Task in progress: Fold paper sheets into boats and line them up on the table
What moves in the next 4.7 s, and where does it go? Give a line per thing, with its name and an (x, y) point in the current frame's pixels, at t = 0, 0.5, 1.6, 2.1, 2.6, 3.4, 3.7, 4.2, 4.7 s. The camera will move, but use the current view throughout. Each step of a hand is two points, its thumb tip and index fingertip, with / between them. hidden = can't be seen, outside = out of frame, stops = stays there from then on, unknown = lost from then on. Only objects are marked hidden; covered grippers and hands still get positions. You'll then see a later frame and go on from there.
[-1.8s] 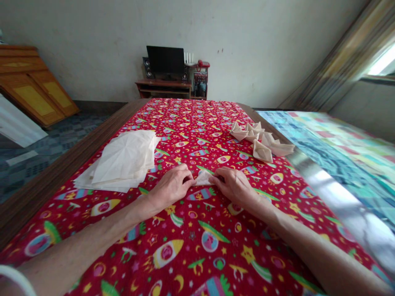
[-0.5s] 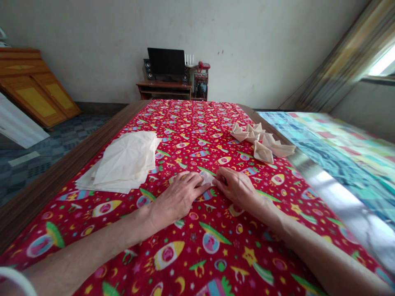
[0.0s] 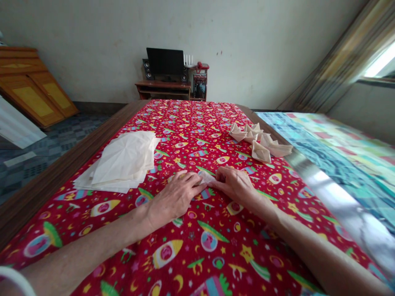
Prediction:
left hand: (194, 193)/(210, 187) (183, 189)/(197, 189) (187, 180)/(198, 181) (203, 182)/(199, 163) (198, 177)/(206, 165) (197, 178)/(205, 173) (199, 180)/(204, 176) (198, 184)/(200, 185) (197, 187)/(198, 189)
right hand: (210, 183)/(220, 183) (219, 183)/(226, 184) (209, 182)/(204, 178) (210, 177)/(213, 183) (208, 178)/(206, 167) (211, 177)/(210, 179) (209, 181)/(209, 183) (213, 185)/(210, 186) (210, 185)/(209, 187)

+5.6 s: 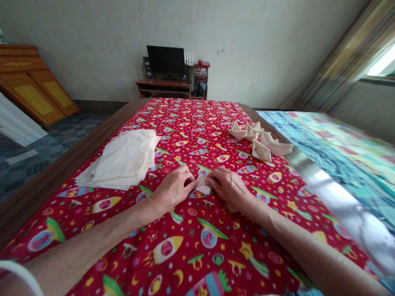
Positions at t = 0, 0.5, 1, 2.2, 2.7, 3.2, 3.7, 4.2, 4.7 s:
folded paper boat: (204, 184) (203, 184) (204, 184) (197, 172) (201, 176) (202, 179) stops
left hand: (196, 181)/(193, 186) (198, 182)/(192, 184) (196, 184)/(190, 183) (193, 169)/(194, 171) (197, 174)/(196, 174) (199, 182)/(198, 186) (196, 179)/(193, 182) (195, 178)/(191, 181) (199, 176)/(189, 180)

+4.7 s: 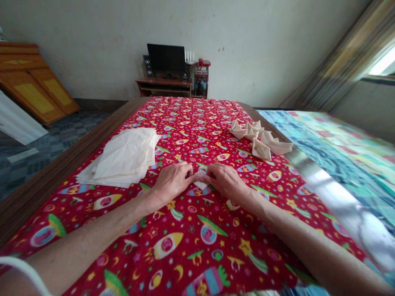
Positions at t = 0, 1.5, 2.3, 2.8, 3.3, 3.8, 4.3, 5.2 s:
folded paper boat: (201, 179) (203, 181) (203, 169) (203, 167) (202, 173) (206, 172) (202, 170) (200, 174)
left hand: (199, 175)/(189, 178) (203, 173)/(202, 174) (195, 161)/(193, 165) (186, 161)/(186, 164) (185, 167)/(188, 166) (204, 187)/(211, 174) (205, 191)/(211, 177) (186, 191)/(193, 177)
right hand: (201, 178)/(209, 178) (205, 177)/(205, 176) (216, 163)/(215, 169) (222, 161)/(221, 167) (220, 167)/(222, 173) (220, 167)/(222, 173) (212, 178)/(205, 171) (214, 193)/(208, 175)

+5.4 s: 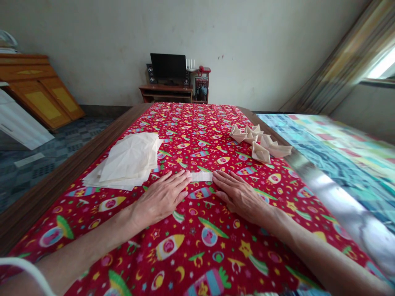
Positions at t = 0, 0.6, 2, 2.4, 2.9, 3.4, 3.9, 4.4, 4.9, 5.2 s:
folded paper boat: (202, 177) (202, 174) (204, 180) (206, 181) (207, 182) (206, 180) (205, 178) (214, 171) (260, 153) (261, 154)
left hand: (185, 192)/(193, 180) (197, 180)/(197, 172) (199, 175)/(202, 170) (199, 176)/(205, 164) (201, 180)/(209, 180) (207, 172)/(207, 181) (205, 171)/(206, 178) (202, 163)/(206, 177) (206, 178)/(207, 179) (204, 179)/(207, 181)
right hand: (218, 193)/(211, 179) (209, 178)/(212, 172) (207, 174)/(205, 177) (212, 180)/(215, 182) (214, 179)/(215, 182) (211, 176)/(209, 167) (208, 179)/(205, 179) (219, 170)/(213, 169) (267, 146)/(264, 148) (265, 149)/(263, 153)

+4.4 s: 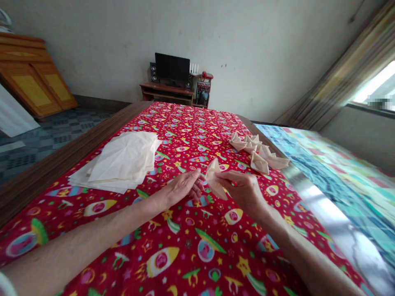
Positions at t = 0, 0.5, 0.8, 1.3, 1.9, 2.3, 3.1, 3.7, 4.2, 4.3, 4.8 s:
folded paper boat: (215, 179) (260, 163) stops
creased white paper sheet: (125, 155) (125, 155) (125, 155) (125, 155) (125, 155) (125, 155) (125, 155) (131, 150) (189, 164) (200, 169) (201, 175)
left hand: (203, 170)/(205, 185) (205, 185)/(206, 187) (203, 186)/(206, 188) (203, 187)/(206, 188) (199, 187)/(205, 190) (198, 187)/(205, 190) (132, 176)/(136, 160) (127, 163)/(127, 167) (187, 188)/(184, 189) (199, 194)/(193, 196) (185, 203)/(199, 179)
right hand: (219, 178)/(213, 177) (266, 157)/(263, 159) (263, 159)/(262, 163) (260, 160)/(261, 165) (262, 160)/(260, 162) (263, 153)/(267, 161) (216, 187)/(221, 194) (216, 187)/(221, 194) (215, 190)/(212, 177) (213, 193)/(209, 177) (221, 189)/(209, 190)

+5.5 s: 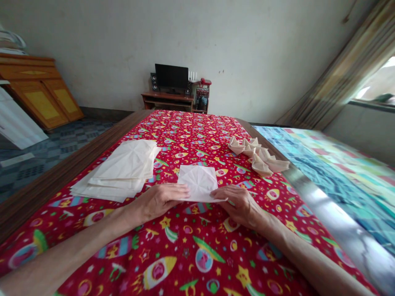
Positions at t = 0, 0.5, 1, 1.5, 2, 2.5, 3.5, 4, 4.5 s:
left hand: (182, 200)/(191, 198) (181, 186)/(176, 192) (182, 183)/(175, 190) (182, 182)/(175, 189) (181, 181)/(175, 184) (200, 198)/(207, 187) (200, 202)/(206, 192) (189, 200)/(198, 188) (186, 200)/(196, 188)
right hand: (221, 201)/(213, 200) (217, 185)/(227, 195) (214, 179)/(218, 188) (213, 174)/(216, 183) (213, 174)/(215, 180) (212, 173)/(215, 175) (195, 193)/(191, 180) (208, 191)/(206, 174) (200, 212)/(197, 189)

